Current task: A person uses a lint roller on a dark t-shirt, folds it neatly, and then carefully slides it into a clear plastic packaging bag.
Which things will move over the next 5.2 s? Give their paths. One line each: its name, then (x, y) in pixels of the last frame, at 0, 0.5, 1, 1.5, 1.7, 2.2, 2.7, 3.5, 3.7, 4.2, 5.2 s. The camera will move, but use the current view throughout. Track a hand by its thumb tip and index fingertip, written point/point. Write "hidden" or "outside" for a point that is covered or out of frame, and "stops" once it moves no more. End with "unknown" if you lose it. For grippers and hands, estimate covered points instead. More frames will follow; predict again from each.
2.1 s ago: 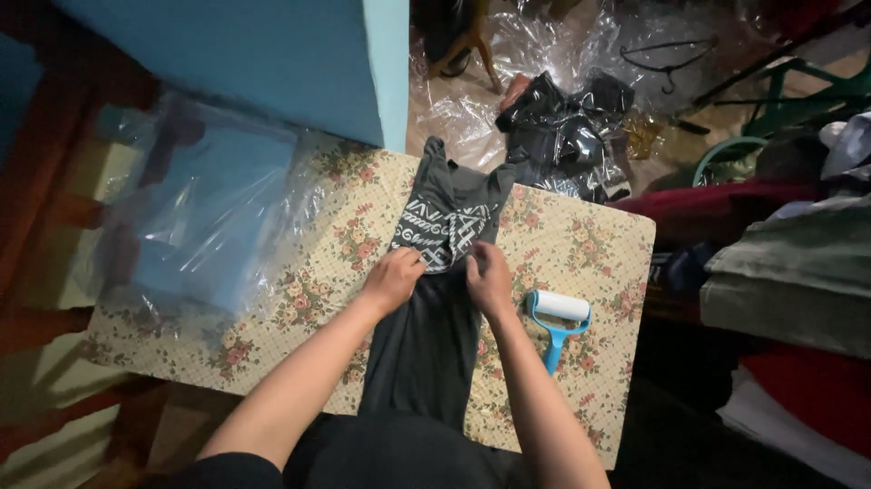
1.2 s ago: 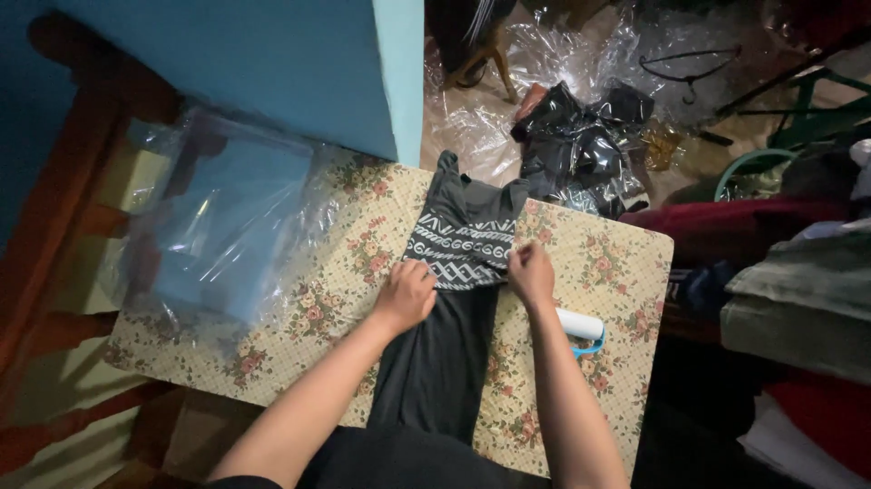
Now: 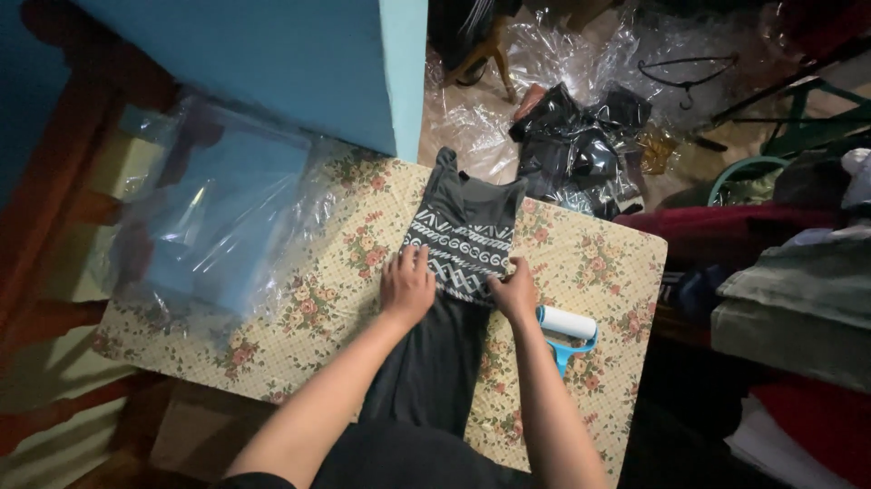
dark t-shirt with white pattern: (446, 289) (445, 296) (447, 295) (448, 292) (447, 293) (443, 293) (444, 296) (443, 301) (444, 291) (439, 318) (448, 281)
blue lint roller: (566, 340) (566, 340) (566, 340) (542, 318) (475, 286) (521, 210) (473, 240) (589, 322) stops
left hand: (428, 273)/(424, 248) (417, 268)/(415, 251) (407, 277)/(408, 254) (451, 350)/(458, 307) (446, 351)/(458, 307) (445, 353)/(457, 307) (445, 361)/(453, 316) (389, 401)/(369, 358) (397, 404)/(381, 389) (378, 429)/(367, 378) (406, 351)/(398, 327)
right hand: (491, 278)/(512, 261) (486, 289)/(510, 269) (482, 311)/(505, 284) (521, 337)/(562, 318) (463, 309)/(479, 305) (508, 225)/(526, 228) (465, 263)/(477, 263) (463, 392)/(488, 386) (440, 407)/(456, 399) (452, 449)/(474, 396) (469, 362)/(484, 340)

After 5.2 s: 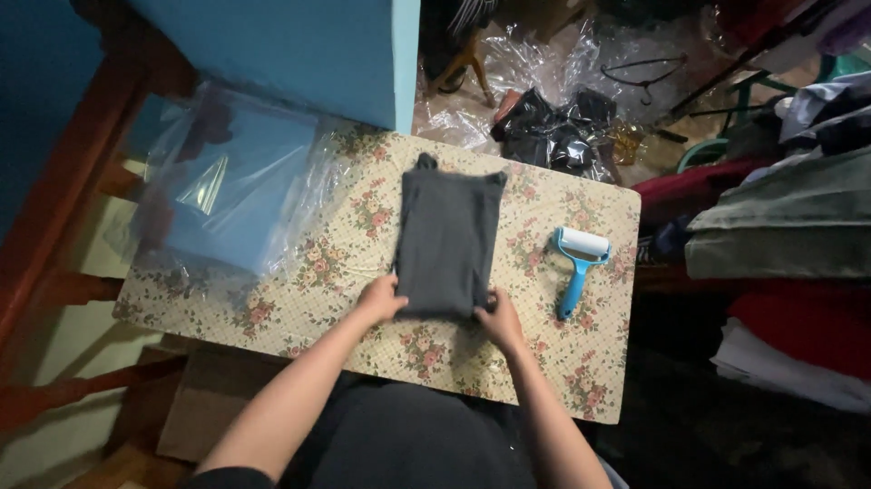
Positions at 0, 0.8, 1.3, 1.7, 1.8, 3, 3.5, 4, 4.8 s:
dark t-shirt with white pattern: (448, 242) (444, 288) (443, 296) (446, 289) (445, 286) (451, 244) (454, 247) (450, 250) (448, 253)
blue lint roller: (578, 265) (578, 265) (578, 265) (578, 265) (578, 265) (578, 265) (578, 265) (574, 262) (503, 209)
left hand: (413, 308)/(404, 289) (418, 272)/(408, 240) (420, 222)/(413, 218) (417, 232)/(401, 208) (430, 266)/(428, 237) (434, 191)/(423, 168) (400, 316)/(389, 278) (445, 370)/(463, 335) (448, 366)/(463, 342)
right hand: (473, 311)/(485, 293) (471, 278)/(499, 254) (495, 240)/(500, 239) (490, 256)/(511, 238) (458, 287)/(473, 257) (440, 314)/(440, 260) (435, 353)/(445, 310) (551, 301)/(566, 297) (493, 234)/(506, 232)

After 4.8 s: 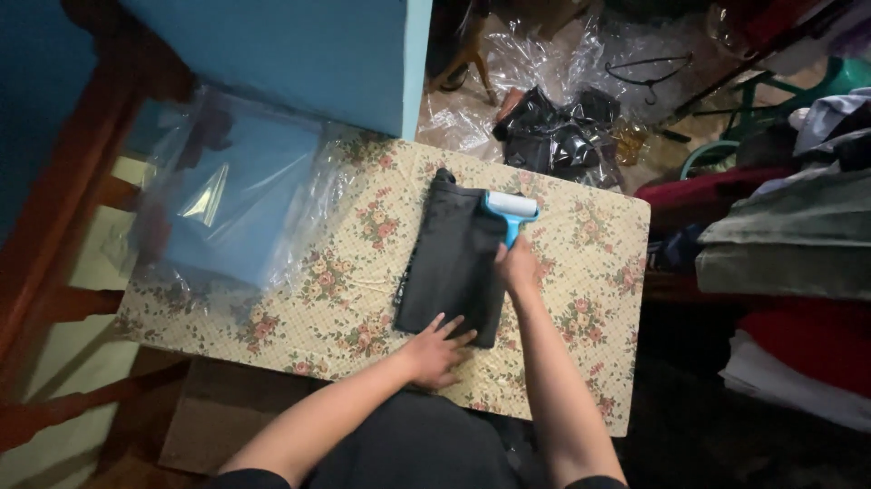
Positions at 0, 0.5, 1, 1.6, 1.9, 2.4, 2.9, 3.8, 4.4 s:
dark t-shirt with white pattern: (456, 264) (460, 259) (458, 262) (462, 262) (438, 295) (450, 253) (445, 251) (446, 290) (445, 295)
blue lint roller: (512, 219) (439, 265) (492, 203) (567, 295) stops
left hand: (457, 379)/(472, 354) (416, 352)/(428, 343) (421, 330)/(420, 323) (429, 315)/(417, 302) (453, 368)/(446, 360) (403, 285)/(430, 242) (419, 317)/(430, 303) (424, 241)/(421, 226) (429, 218)/(426, 216)
right hand: (501, 244)/(515, 242) (430, 308)/(444, 303) (486, 233)/(501, 232) (513, 317)/(544, 299) (423, 306)/(455, 284) (462, 241)/(463, 218) (488, 288)/(495, 280) (498, 251)/(499, 225) (498, 233)/(502, 225)

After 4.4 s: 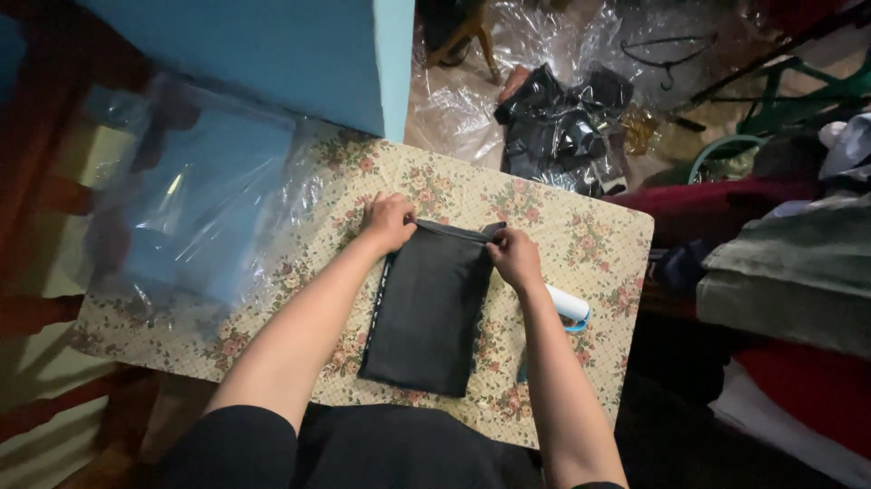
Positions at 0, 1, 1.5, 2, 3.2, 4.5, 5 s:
blue lint roller: (568, 315) (568, 315) (568, 315) (568, 315) (479, 266) (572, 303) (564, 325)
left hand: (414, 225)/(411, 223) (405, 220)/(401, 204) (404, 223)/(401, 226) (401, 224)/(397, 221) (429, 415)/(457, 386) (386, 367)/(387, 367) (348, 337)/(346, 339)
right hand: (487, 246)/(492, 237) (491, 243)/(500, 231) (501, 251)/(502, 247) (509, 244)/(519, 240) (468, 295)/(481, 292) (551, 321)/(567, 322) (451, 354)/(461, 319)

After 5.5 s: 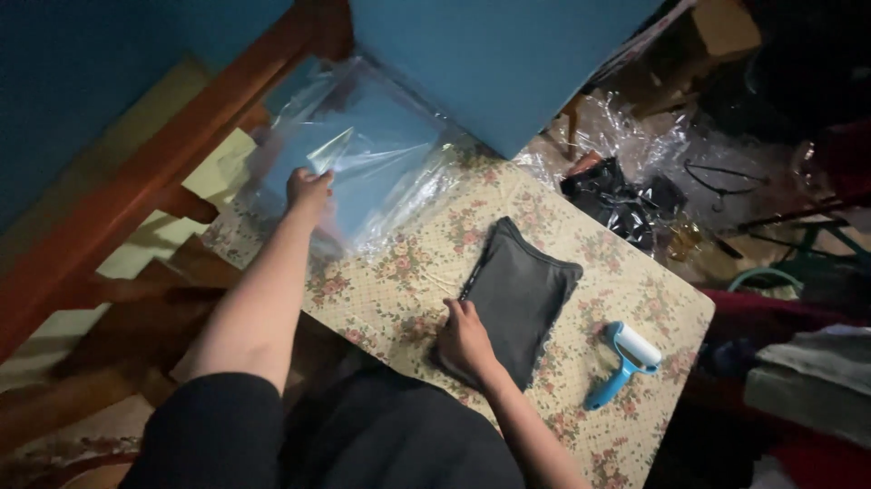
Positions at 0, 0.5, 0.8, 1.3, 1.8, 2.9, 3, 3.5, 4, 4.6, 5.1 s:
dark t-shirt with white pattern: (513, 302) (512, 305) (512, 305) (512, 305) (512, 305) (500, 316) (497, 313) (562, 341) (553, 333) (597, 357) (552, 382)
clear plastic packaging bag: (357, 163) (348, 186) (339, 210) (470, 289) (523, 359) (500, 278) (496, 276) (472, 281) (484, 301) (522, 315) (543, 303)
left hand: (335, 171)/(317, 171) (355, 208)/(354, 210) (353, 241)/(351, 242) (464, 265)/(460, 268) (535, 359)/(534, 347) (486, 260)/(489, 257) (481, 265)/(484, 262) (469, 282)/(471, 281) (473, 297)/(472, 300) (532, 285)/(521, 286) (569, 316)/(571, 313)
right hand: (442, 332)/(445, 301) (355, 266)/(376, 213) (345, 279)/(356, 228) (490, 306)/(487, 295) (557, 343)/(543, 354) (520, 326)/(551, 328) (521, 325)/(541, 321) (566, 347)/(585, 320) (550, 344)/(553, 311) (600, 377)/(616, 341) (549, 366)/(545, 329)

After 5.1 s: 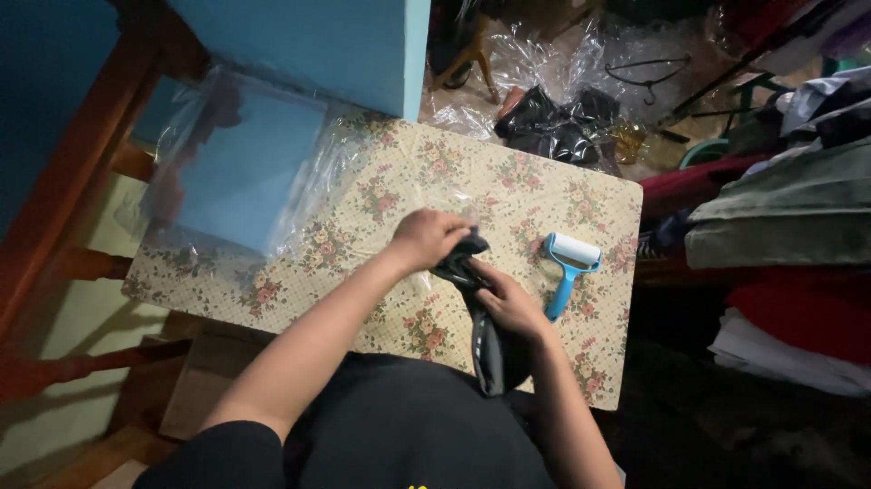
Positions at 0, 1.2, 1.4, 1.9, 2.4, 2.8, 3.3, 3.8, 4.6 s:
dark t-shirt with white pattern: (487, 306) (505, 275) (518, 274) (469, 281) (466, 282) (456, 297) (446, 275) (477, 263) (472, 267)
clear plastic packaging bag: (441, 234) (388, 226) (407, 229) (422, 217) (430, 210) (431, 209) (430, 184) (468, 197) (473, 200)
left hand: (466, 236)/(472, 234) (400, 194)/(408, 185) (422, 211)/(432, 209) (435, 210)/(449, 209) (460, 219)/(464, 213) (483, 240)/(490, 233) (462, 233)/(473, 225) (436, 222)/(440, 204) (467, 253)/(446, 212)
right hand: (482, 293)/(469, 260) (526, 280)/(534, 238) (528, 279)/(553, 229) (474, 303)/(465, 255) (473, 281)/(468, 237) (451, 290)/(440, 252) (451, 260)/(454, 237) (484, 258)/(502, 218) (483, 259)/(507, 216)

